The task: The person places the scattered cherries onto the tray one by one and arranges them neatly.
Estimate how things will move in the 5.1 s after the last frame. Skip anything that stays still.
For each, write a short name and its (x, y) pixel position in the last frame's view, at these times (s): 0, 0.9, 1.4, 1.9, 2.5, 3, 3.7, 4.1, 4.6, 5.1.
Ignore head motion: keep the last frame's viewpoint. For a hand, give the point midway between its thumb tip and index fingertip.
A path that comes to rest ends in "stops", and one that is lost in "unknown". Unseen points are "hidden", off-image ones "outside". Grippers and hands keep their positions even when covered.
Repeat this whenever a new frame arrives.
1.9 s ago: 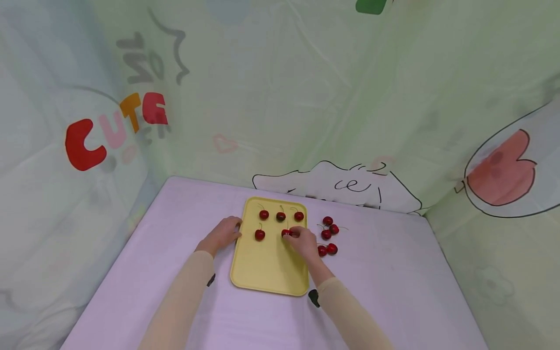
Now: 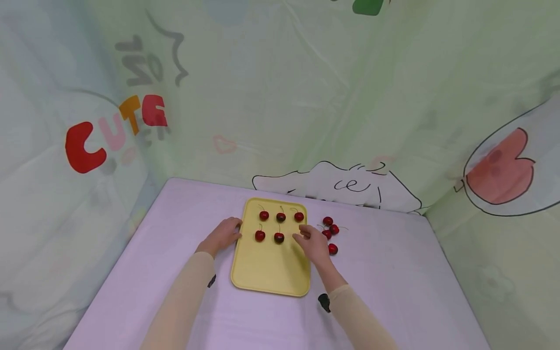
red cherry: (333, 249) (333, 249) (333, 249) (332, 249) (332, 249) (329, 252) (329, 246) (321, 238) (306, 235) (298, 235)
right hand: (309, 231) (347, 234) (351, 242) (348, 246) (348, 245) (346, 253) (343, 245) (335, 238) (319, 235) (311, 235)

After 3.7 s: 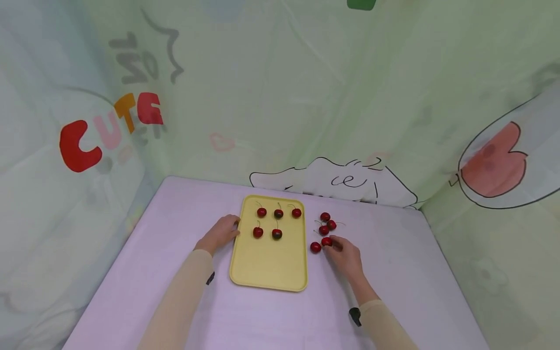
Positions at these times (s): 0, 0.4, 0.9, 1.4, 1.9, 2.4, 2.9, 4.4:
red cherry: (326, 242) (318, 234) (303, 231) (296, 232) stops
right hand: (341, 241) (332, 234) (317, 231) (309, 231) (307, 234) (308, 233) (326, 229) (328, 239)

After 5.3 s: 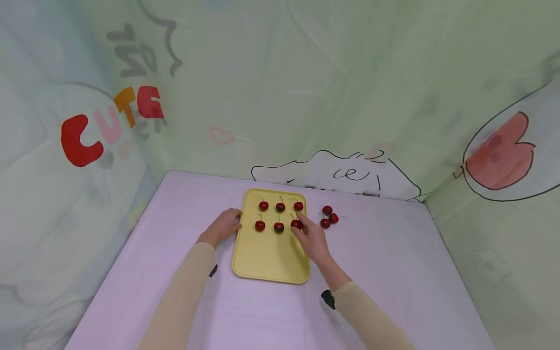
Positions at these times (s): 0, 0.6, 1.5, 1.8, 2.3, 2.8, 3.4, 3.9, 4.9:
red cherry: (296, 225) (273, 231) (257, 246) stops
right hand: (307, 219) (284, 226) (266, 242) (265, 244) (262, 244) (271, 237) (316, 221) (342, 224) (341, 220)

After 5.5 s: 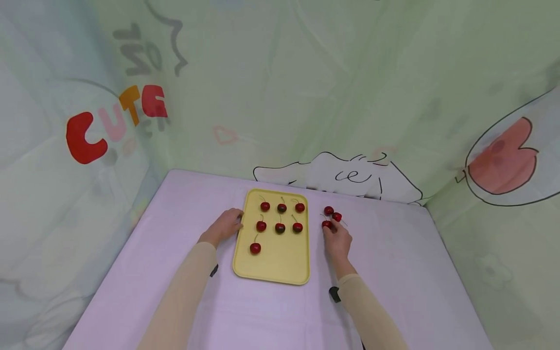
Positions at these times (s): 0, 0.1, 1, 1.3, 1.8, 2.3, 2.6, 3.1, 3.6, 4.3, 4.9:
red cherry: (326, 225) (326, 225) (297, 236) (285, 242) (280, 245) stops
right hand: (341, 222) (340, 222) (311, 234) (299, 241) (292, 243) (291, 243) (297, 239) (342, 224) (355, 225) (357, 215) (354, 211)

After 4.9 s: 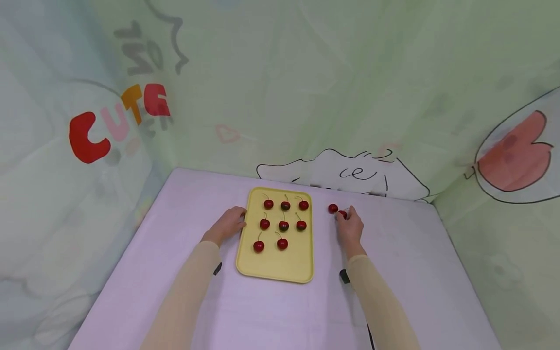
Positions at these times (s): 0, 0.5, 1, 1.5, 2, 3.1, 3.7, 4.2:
red cherry: (342, 215) (346, 216) (341, 215) (318, 224) (300, 240) (297, 245) stops
right hand: (358, 209) (360, 210) (353, 209) (331, 218) (313, 233) (307, 238) (318, 232) (346, 228)

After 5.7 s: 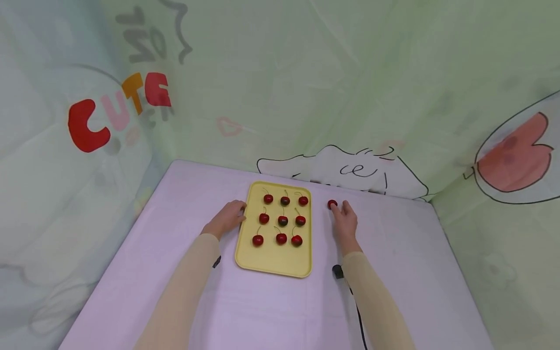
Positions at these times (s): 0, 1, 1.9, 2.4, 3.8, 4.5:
red cherry: (333, 204) (329, 201) (328, 198) (314, 203) (251, 255) (250, 259)
right hand: (353, 202) (344, 200) (342, 197) (327, 202) (264, 254) (263, 258)

